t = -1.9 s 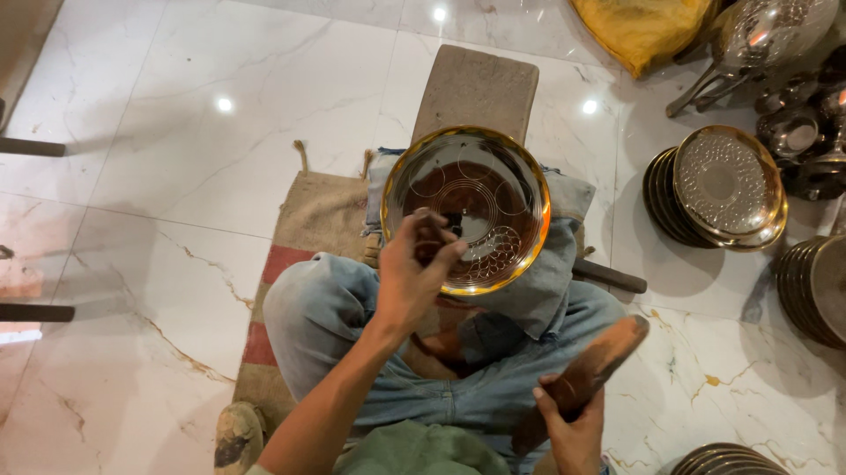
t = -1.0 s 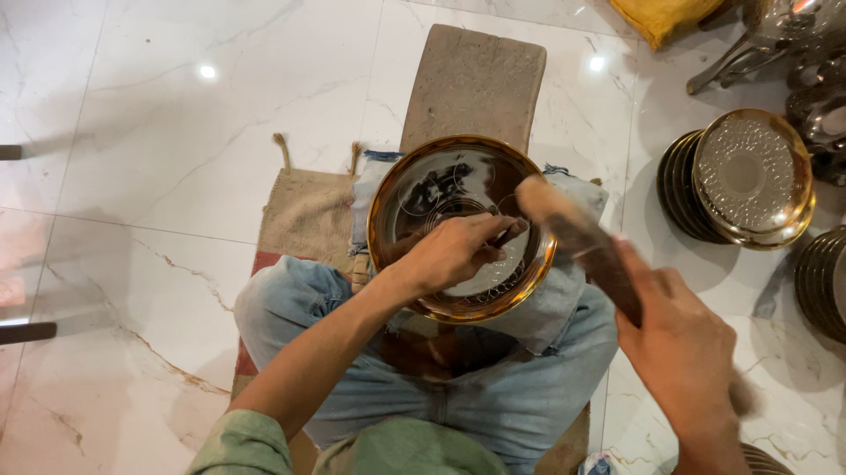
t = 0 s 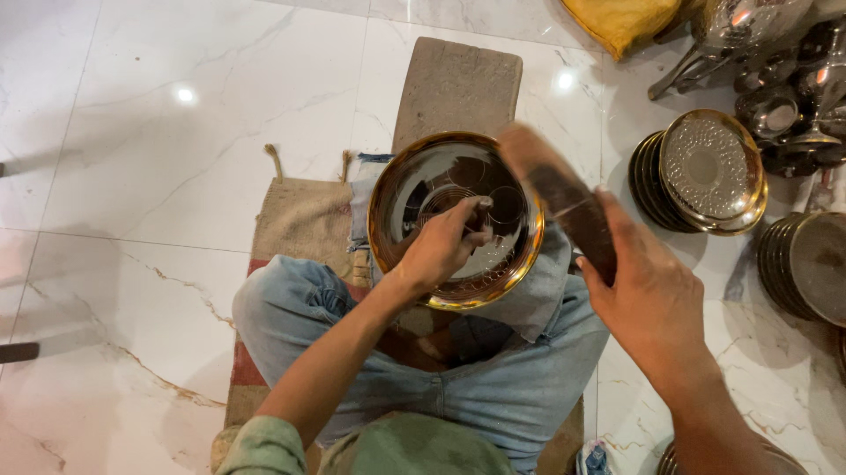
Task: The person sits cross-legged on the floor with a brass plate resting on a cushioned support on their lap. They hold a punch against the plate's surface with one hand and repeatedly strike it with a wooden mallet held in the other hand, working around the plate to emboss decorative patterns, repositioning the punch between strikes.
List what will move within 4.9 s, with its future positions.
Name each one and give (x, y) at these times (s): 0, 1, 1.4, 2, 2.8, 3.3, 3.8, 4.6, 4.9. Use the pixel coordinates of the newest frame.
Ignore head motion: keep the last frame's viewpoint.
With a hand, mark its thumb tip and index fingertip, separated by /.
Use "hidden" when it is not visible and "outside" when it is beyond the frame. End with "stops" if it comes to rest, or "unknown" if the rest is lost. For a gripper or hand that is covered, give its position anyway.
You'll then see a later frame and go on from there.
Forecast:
wooden mallet: (595, 237) (606, 235) (597, 292) (575, 320) (609, 274) (576, 305) (577, 316) (591, 272) (592, 273)
small metal punch: (478, 215) (483, 212) (359, 184) (320, 212) (393, 233) (363, 232) (478, 242) (455, 241) (426, 264)
left hand: (484, 235)/(484, 203) (482, 234)/(491, 200) (388, 193)/(375, 172) (332, 209)/(325, 201) (407, 244)/(397, 220) (376, 239)/(360, 214) (480, 267)/(490, 226) (458, 259)/(460, 232) (441, 262)/(423, 242)
right hand: (583, 267)/(599, 189) (603, 260)/(600, 190) (567, 308)/(603, 272) (542, 329)/(578, 297) (538, 304)/(557, 279) (538, 314)/(559, 289) (545, 333)/(584, 303) (574, 285)/(540, 217) (535, 261)/(451, 213)

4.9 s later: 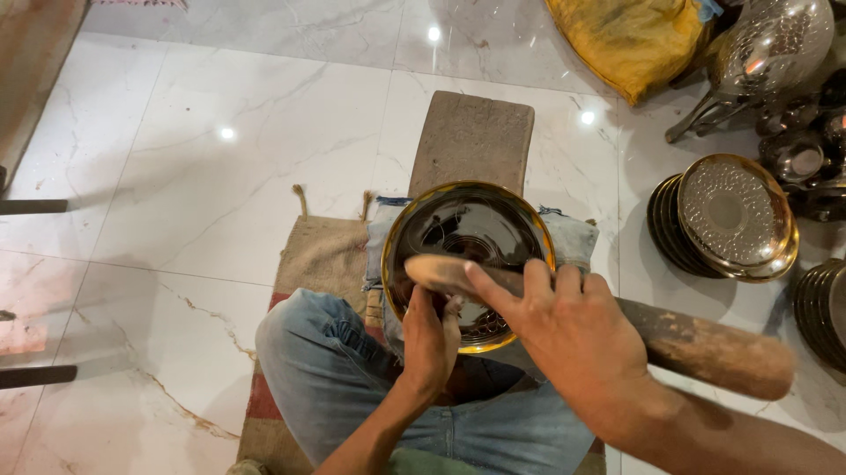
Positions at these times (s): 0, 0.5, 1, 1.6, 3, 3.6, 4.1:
wooden mallet: (601, 321) (600, 322) (621, 377) (591, 352) (510, 245) (558, 267) (621, 334)
small metal punch: (439, 302) (477, 283) (512, 296) (512, 296) (430, 291) (451, 276) (504, 293)
left hand: (455, 301)/(437, 280) (486, 302)/(485, 277) (494, 314)/(524, 289) (496, 314)/(528, 290) (452, 290)/(438, 288) (468, 288)/(458, 278) (494, 311)/(513, 287)
right hand: (544, 306)/(460, 256) (594, 340)/(565, 265) (574, 385)/(623, 361) (575, 370)/(631, 332) (513, 279)/(483, 195) (574, 284)/(512, 222) (586, 359)/(623, 307)

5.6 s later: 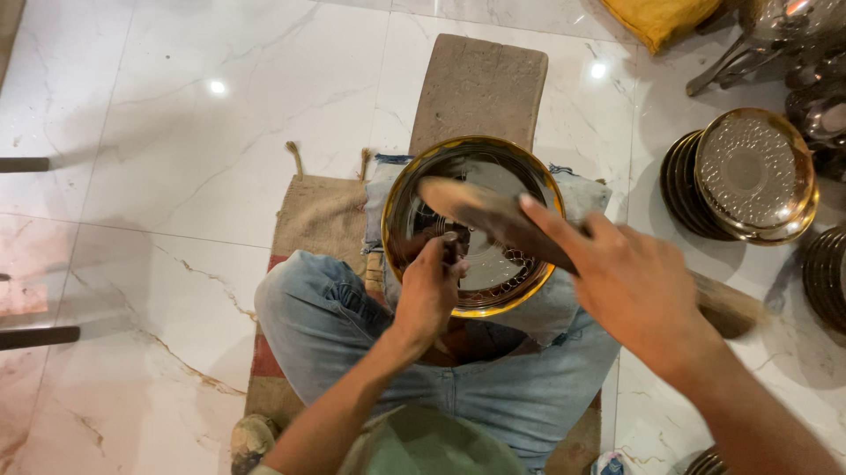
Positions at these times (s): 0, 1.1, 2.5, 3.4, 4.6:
wooden mallet: (588, 256) (591, 245) (605, 350) (624, 268) (596, 237)
small metal punch: (451, 248) (444, 257) (512, 264) (464, 246) (438, 266)
left hand: (460, 261)/(451, 249) (462, 265)/(450, 258) (494, 281)/(523, 252) (472, 261)/(465, 239) (458, 262)/(444, 254)
right hand: (588, 275)/(533, 202) (572, 258)/(501, 191) (569, 369)/(634, 337) (599, 275)/(561, 209) (567, 250)/(486, 187)

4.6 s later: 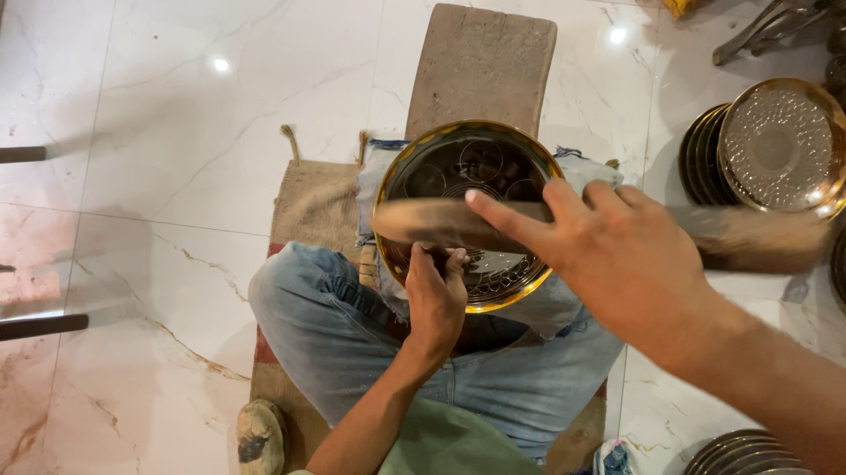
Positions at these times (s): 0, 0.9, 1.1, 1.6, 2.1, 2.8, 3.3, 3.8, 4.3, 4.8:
wooden mallet: (601, 231) (657, 283) (636, 306) (605, 371) (639, 334) (635, 286) (639, 297) (606, 355) (642, 309) (628, 235)
small metal punch: (438, 256) (487, 242) (511, 250) (499, 221) (456, 218) (523, 233) (520, 232) (531, 237) (522, 241) (459, 223)
left hand: (459, 251)/(443, 243) (494, 257)/(498, 230) (496, 266)/(524, 239) (504, 241)/(524, 220) (472, 233)/(462, 205) (510, 253)/(538, 222) (501, 250)/(525, 225) (509, 256)/(542, 237) (504, 260)/(537, 237) (472, 237)/(458, 219)
right hand: (571, 242)/(483, 177) (619, 282)/(635, 203) (612, 308)/(635, 258) (565, 374)/(627, 356) (590, 352)/(649, 327) (612, 316)/(653, 249) (623, 323)/(639, 252) (569, 372)/(637, 342) (593, 329)/(646, 275) (611, 254)/(542, 184)

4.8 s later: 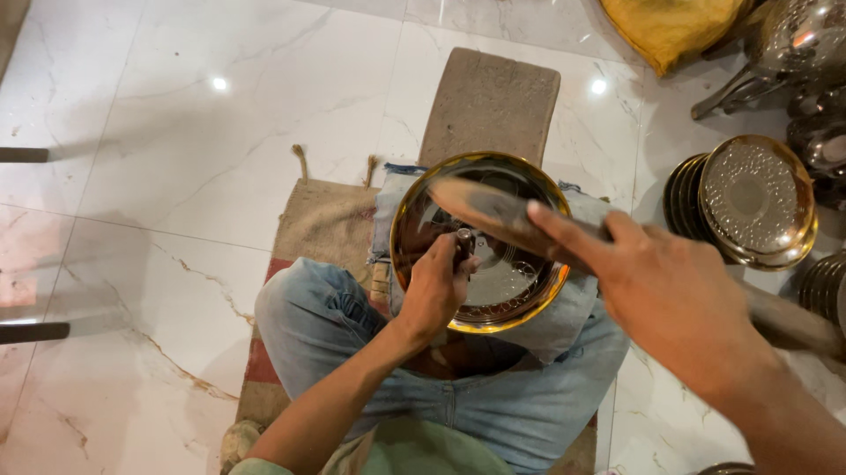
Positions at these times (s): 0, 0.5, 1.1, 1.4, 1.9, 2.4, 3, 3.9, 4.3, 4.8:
wooden mallet: (628, 264) (628, 280) (605, 363) (661, 352) (608, 255) (625, 282) (608, 319) (657, 333) (602, 297) (534, 248)
small metal punch: (463, 247) (499, 255) (521, 260) (523, 272) (484, 244) (440, 258) (514, 265) (515, 263) (489, 254) (428, 260)
left hand: (475, 261)/(462, 243) (493, 271)/(511, 247) (500, 280)/(530, 253) (502, 289)/(539, 267) (484, 260)/(492, 232) (458, 263)/(442, 255) (489, 281)/(518, 262) (488, 279)/(526, 259) (484, 273)/(501, 248) (447, 263)/(432, 250)
right hand: (611, 281)/(549, 212) (606, 316)/(632, 249) (573, 386)/(633, 344) (588, 355)/(675, 329) (615, 303)/(594, 229) (583, 275)/(493, 221) (596, 341)/(615, 297) (586, 345)/(661, 309) (591, 330)/(625, 261) (563, 262)/(476, 208)

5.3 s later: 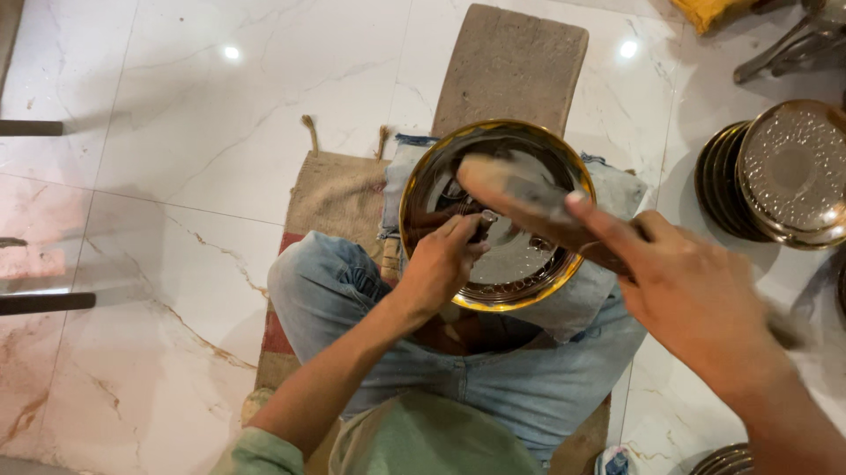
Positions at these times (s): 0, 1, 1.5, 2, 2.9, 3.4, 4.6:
wooden mallet: (621, 251) (652, 276) (578, 226) (590, 259) (627, 309) (609, 371) (635, 272)
small metal punch: (482, 227) (503, 231) (464, 226) (436, 273) (518, 255) (499, 229) (432, 261)
left hand: (486, 249)/(484, 224) (497, 251)/(514, 216) (474, 240)/(466, 219) (450, 259)/(432, 237) (499, 276)/(524, 253) (504, 253)/(511, 222) (451, 254)/(432, 244)
right hand: (628, 276)/(582, 209) (603, 294)/(667, 244) (622, 268)/(556, 194) (546, 263)/(452, 227) (617, 342)/(639, 284) (570, 380)/(640, 349) (580, 266)/(483, 218)

